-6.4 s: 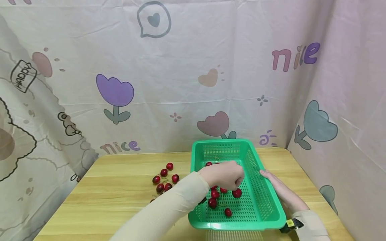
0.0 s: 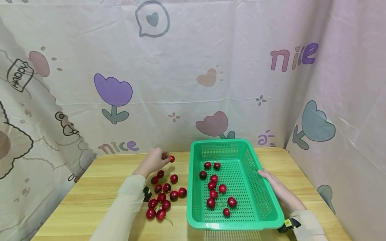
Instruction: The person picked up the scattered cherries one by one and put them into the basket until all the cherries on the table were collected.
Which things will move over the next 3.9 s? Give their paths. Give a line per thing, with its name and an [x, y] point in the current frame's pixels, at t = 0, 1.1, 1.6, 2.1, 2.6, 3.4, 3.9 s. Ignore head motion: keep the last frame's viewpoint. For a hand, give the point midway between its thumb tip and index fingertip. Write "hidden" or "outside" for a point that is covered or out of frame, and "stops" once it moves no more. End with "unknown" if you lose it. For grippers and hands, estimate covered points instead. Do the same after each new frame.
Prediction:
red cherry: [171, 159] [198, 146] [214, 152] [225, 164] [234, 172] [240, 189] [238, 195]
left hand: [165, 162] [193, 149] [209, 155] [220, 166] [229, 174] [236, 189] [236, 190]

